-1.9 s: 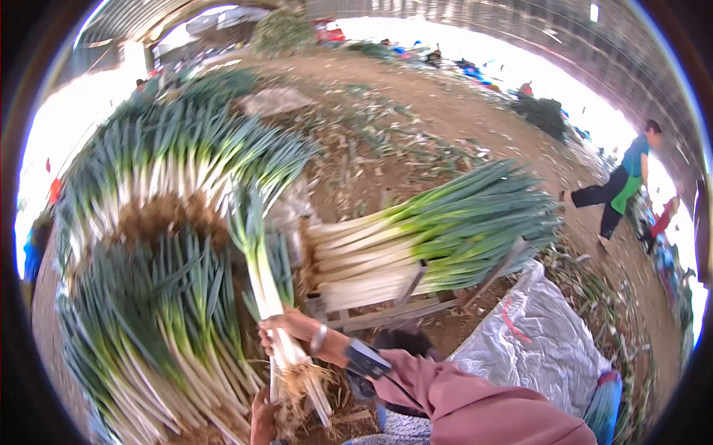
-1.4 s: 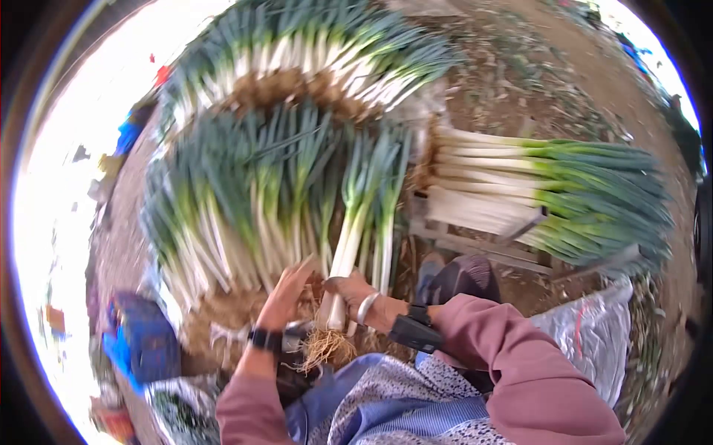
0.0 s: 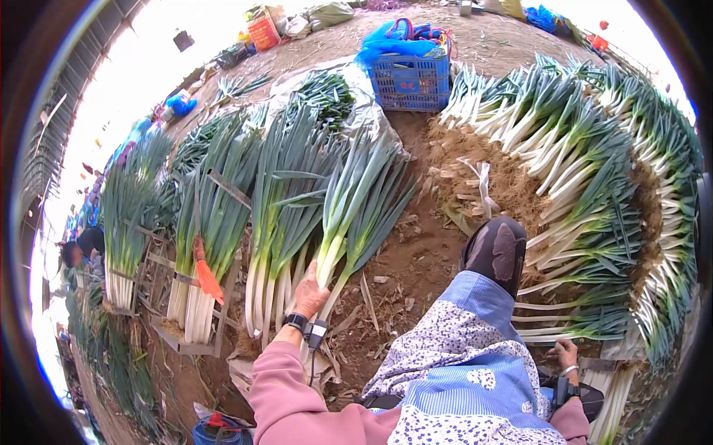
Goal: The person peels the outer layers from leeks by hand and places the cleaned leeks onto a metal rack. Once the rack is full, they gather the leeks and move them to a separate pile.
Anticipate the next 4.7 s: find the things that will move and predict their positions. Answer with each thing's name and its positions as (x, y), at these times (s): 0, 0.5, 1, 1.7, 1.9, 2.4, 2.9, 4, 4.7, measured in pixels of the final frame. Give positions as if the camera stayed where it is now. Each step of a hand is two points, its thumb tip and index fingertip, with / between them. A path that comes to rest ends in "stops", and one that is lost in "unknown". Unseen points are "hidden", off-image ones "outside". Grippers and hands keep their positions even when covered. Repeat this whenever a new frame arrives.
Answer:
small bunch of leeks: (336, 231) (336, 247) hidden hidden hidden hidden hidden hidden hidden
bunch of thick leeks: (570, 327) (570, 327) (570, 327) (570, 327) (570, 327) (572, 328) (563, 333) (568, 321) (603, 303)
left hand: (322, 288)/(312, 258) (319, 262)/(302, 244) (576, 204)/(578, 192) (594, 258)/(597, 253) (587, 264)/(591, 257) (582, 274)/(587, 266) (578, 281)/(585, 273) (530, 309)/(525, 309) (574, 305)/(578, 285)
right hand: (556, 343)/(555, 341) (546, 349)/(546, 345) (531, 349)/(534, 342) (541, 340)/(542, 344) (542, 333)/(542, 345) (548, 329)/(547, 334) (528, 331)/(526, 339) (538, 311)/(535, 311) (607, 322)/(604, 300)

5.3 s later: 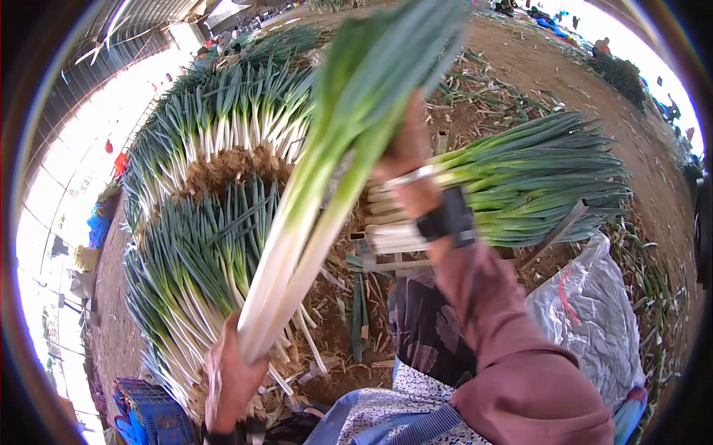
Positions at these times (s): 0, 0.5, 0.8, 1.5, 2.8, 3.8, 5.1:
bunch of thick leeks: (338, 156) (479, 173) (488, 170) (492, 170) (489, 181) (475, 179) (478, 184)
left hand: (265, 355)/(237, 313) (400, 208)/(405, 184) (398, 209)/(397, 191) (389, 231)/(395, 215) (379, 235)/(376, 227) (379, 236)/(375, 228) (380, 238)/(376, 213)
right hand: (424, 89)/(367, 84) (547, 167)/(529, 174) (517, 173)/(519, 154) (528, 187)/(523, 177) (510, 205)/(509, 188) (507, 207)/(505, 191) (493, 202)/(488, 196)

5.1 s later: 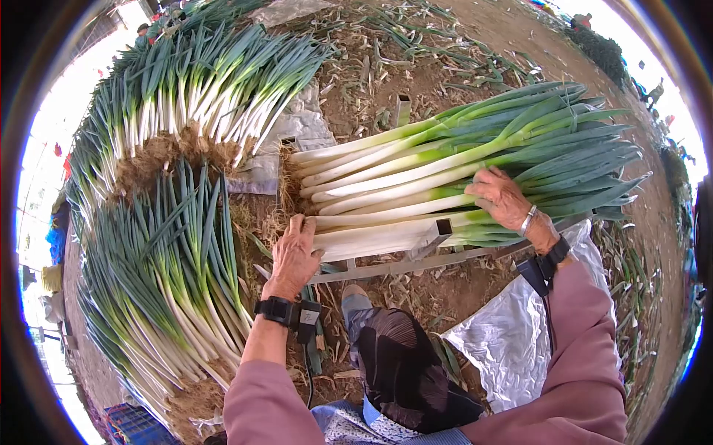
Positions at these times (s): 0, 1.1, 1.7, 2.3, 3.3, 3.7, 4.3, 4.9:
bunch of thick leeks: (462, 184) (467, 182) (469, 183) (447, 183) (421, 172) (367, 213) hidden hidden
single long leek: hidden hidden hidden hidden (181, 350) (181, 350) (189, 346) (184, 331)
left hand: (321, 254)/(313, 219) (314, 253)/(316, 234) (307, 246)/(317, 235) (309, 248)/(316, 236) (314, 256)/(317, 229) (181, 407)/(175, 396) (187, 433)/(182, 427) (206, 443)/(195, 432)
right hand: (479, 203)/(472, 194) (428, 190)/(398, 179) (464, 152)/(469, 152) (401, 183)/(392, 151) (468, 156)/(473, 151) (349, 156)/(344, 143) (217, 376)/(222, 371) (212, 361)/(219, 361)

